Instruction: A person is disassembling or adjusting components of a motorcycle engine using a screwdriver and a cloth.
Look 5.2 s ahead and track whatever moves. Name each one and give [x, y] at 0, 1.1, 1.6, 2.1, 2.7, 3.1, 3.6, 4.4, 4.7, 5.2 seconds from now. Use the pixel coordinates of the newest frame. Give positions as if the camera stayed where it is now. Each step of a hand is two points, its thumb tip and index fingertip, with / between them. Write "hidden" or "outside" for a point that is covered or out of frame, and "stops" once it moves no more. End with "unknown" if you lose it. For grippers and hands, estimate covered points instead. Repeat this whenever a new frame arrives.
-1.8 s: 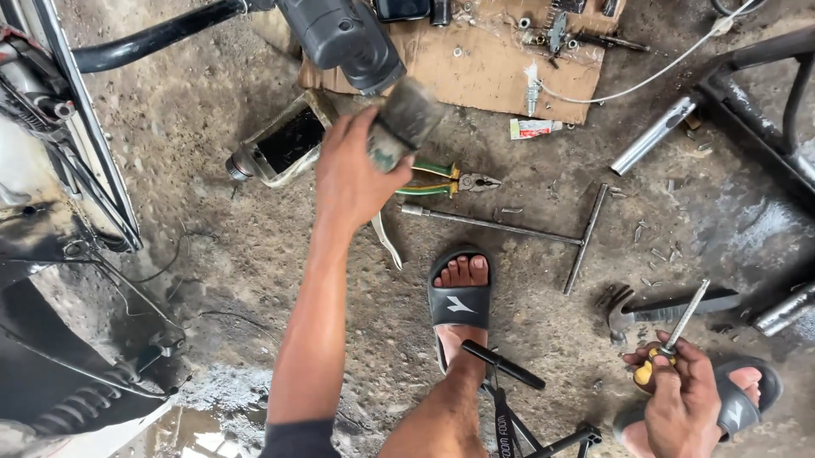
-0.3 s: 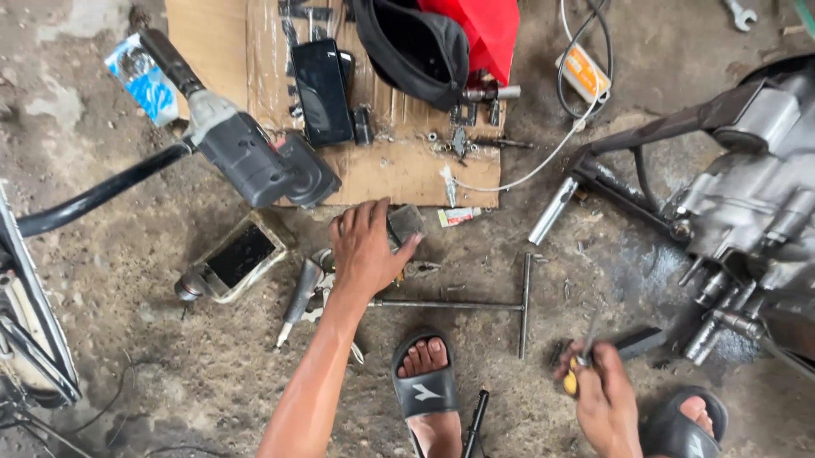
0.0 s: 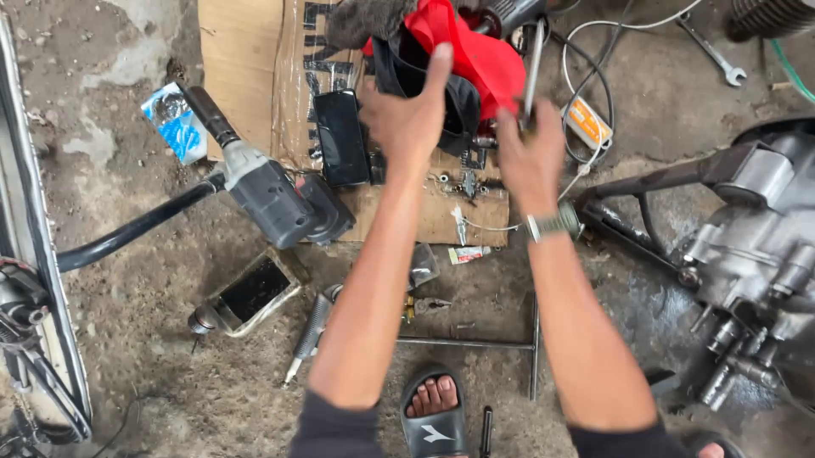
yellow-handled screwdriver: [528, 102] hidden [769, 171] [756, 352] [614, 274] [630, 258] [648, 279] hidden hidden hidden
red cloth bag: [478, 57] hidden [655, 107] [579, 301] [519, 291] [512, 299] [548, 293] [526, 261] [515, 250] [535, 262]
black zippered pouch: [439, 95] [403, 109] [416, 97] [419, 108] [450, 185] stops
left hand: [441, 65]/[369, 86] [403, 132]/[379, 109] [429, 117]/[419, 99] [423, 135]/[414, 107] [526, 353]/[477, 266] [432, 310]/[445, 301] [494, 297]/[518, 269] [521, 304]/[537, 264] [513, 302]/[530, 258] [485, 321]/[524, 270]

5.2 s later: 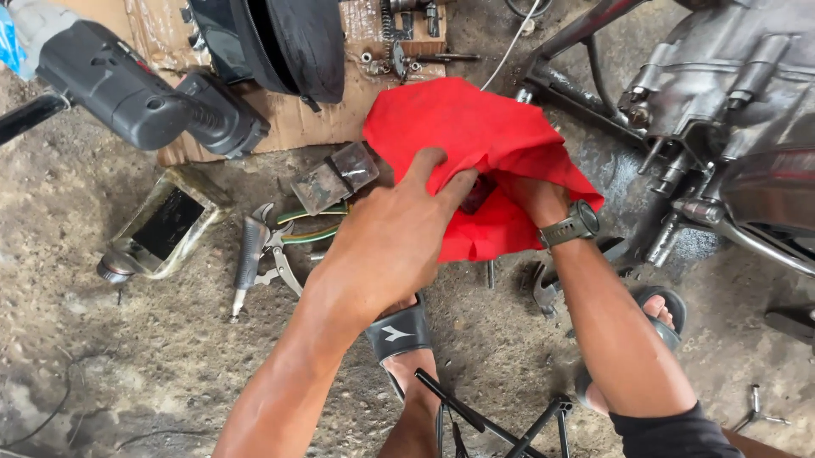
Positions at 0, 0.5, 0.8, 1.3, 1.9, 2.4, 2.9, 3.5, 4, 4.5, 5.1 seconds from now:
red cloth bag: [478, 153] [481, 173] [493, 164] [487, 155] [489, 150] [457, 148] [470, 147] [491, 177] [463, 179] [572, 150] [601, 32]
black zippered pouch: [289, 46] [289, 46] [289, 46] [289, 46] [289, 46] [289, 46] [289, 46] [289, 46] [289, 46] outside outside
left hand: [417, 237]/[459, 166] [403, 258]/[446, 191] [426, 235]/[471, 174] [434, 233]/[476, 162] [433, 247]/[479, 165] [407, 254]/[431, 164] [394, 249]/[433, 151] [431, 267]/[456, 221] [458, 264]/[466, 246] outside [347, 91]/[326, 33]
right hand: [490, 159]/[492, 137] [504, 184]/[509, 156] [514, 180]/[520, 149] [514, 179]/[515, 149] [504, 205]/[504, 187] [498, 221]/[497, 206] [498, 232]/[499, 218] [517, 265]/[523, 250] [485, 302]/[532, 190] [591, 228]/[588, 241] [702, 154]/[709, 128]

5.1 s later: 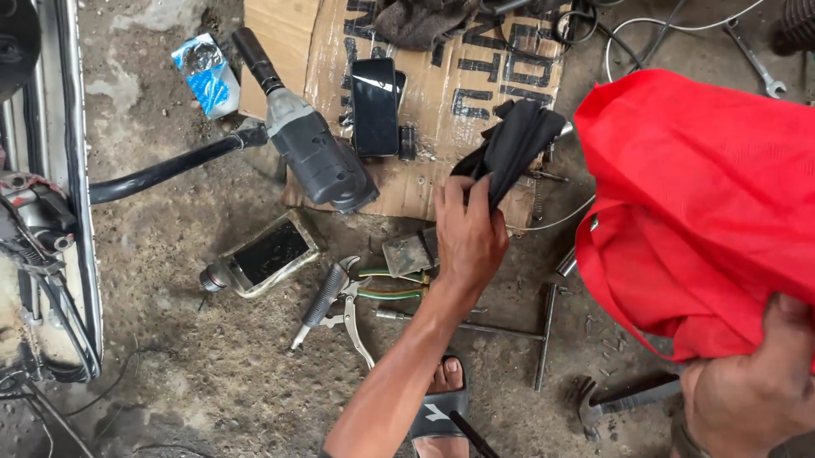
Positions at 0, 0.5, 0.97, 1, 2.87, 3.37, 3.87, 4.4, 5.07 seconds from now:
yellow-handled screwdriver: hidden hidden hidden hidden hidden hidden [617, 127] [642, 215] [520, 200]
red cloth bag: [700, 210] [617, 27] [333, 20] [337, 20] [357, 87] stops
black zippered pouch: [509, 150] [482, 165] [452, 227] [450, 229] [444, 213] [442, 197] [468, 130] [479, 136] [459, 130]
left hand: [491, 212]/[491, 176] [469, 236]/[467, 195] [451, 284]/[449, 246] [449, 288]/[447, 248] [439, 276]/[433, 243] [441, 259]/[433, 225] [479, 176]/[483, 140] [492, 127]/[481, 105] [468, 145]/[455, 100]
right hand: [788, 302]/[791, 285] outside outside outside unknown

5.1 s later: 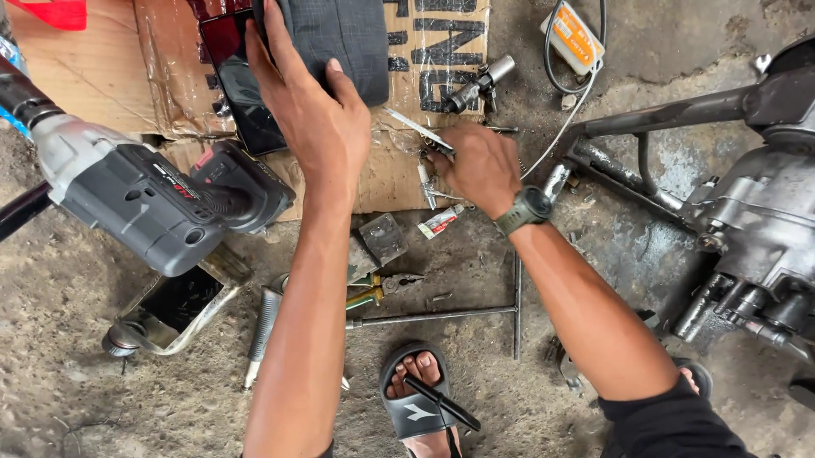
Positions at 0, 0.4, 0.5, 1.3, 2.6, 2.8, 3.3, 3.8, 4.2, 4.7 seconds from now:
yellow-handled screwdriver: [427, 135] [417, 121] [415, 126] [538, 256] outside outside outside [783, 457] [778, 434] [762, 421]
black zippered pouch: [334, 48] [348, 44] [349, 38] [423, 25] outside stops
left hand: [329, 72]/[268, 8] [332, 45]/outside [350, 23]/outside [387, 38]/outside outside outside [735, 403]/[710, 389] [722, 306]/[718, 293] [714, 301]/[715, 280] [707, 297]/[713, 275]
right hand: [441, 150]/[439, 139] [444, 137]/[443, 133] [443, 135]/[443, 132] [492, 262]/[494, 254] outside outside outside outside/[771, 448] outside/[774, 420] [747, 445]/[763, 405]

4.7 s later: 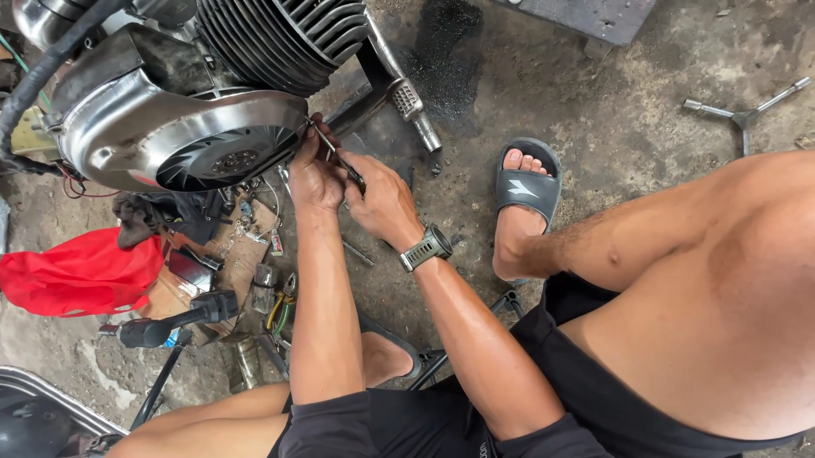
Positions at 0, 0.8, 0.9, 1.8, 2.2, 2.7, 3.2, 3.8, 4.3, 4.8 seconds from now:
yellow-handled screwdriver: [344, 164] [331, 153] [336, 158] [339, 180] [345, 187] [338, 186] [342, 185] [334, 180] [334, 193] [334, 192]
left hand: [315, 134]/[313, 120] [315, 142]/[310, 120] [318, 141]/[313, 119] [324, 131]/[324, 121] [327, 129]/[326, 117] [326, 129]/[326, 119] [326, 131]/[333, 127] [329, 133]/[333, 132] [327, 134]/[335, 133] [326, 147]/[337, 137]
right hand: [350, 184]/[341, 155] [349, 189]/[337, 163] [347, 188]/[338, 164] [330, 205]/[351, 181] [337, 198]/[357, 183] [349, 187]/[344, 197] [337, 188]/[352, 191] [348, 189]/[343, 199] [328, 196]/[345, 190] [334, 194]/[351, 192]

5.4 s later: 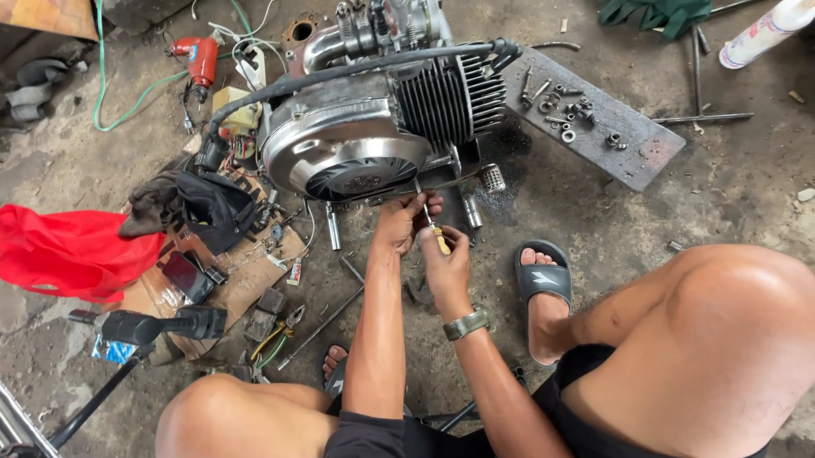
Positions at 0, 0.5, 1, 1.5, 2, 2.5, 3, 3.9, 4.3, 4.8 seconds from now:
right hand: [430, 232]/[441, 232] [447, 226]/[433, 237] [440, 225]/[435, 234] [436, 225]/[442, 230] [432, 233]/[444, 226] [444, 228]/[447, 223] [447, 226]/[441, 226] [448, 226]/[441, 230] [442, 229]/[436, 239] [450, 225]/[434, 236]

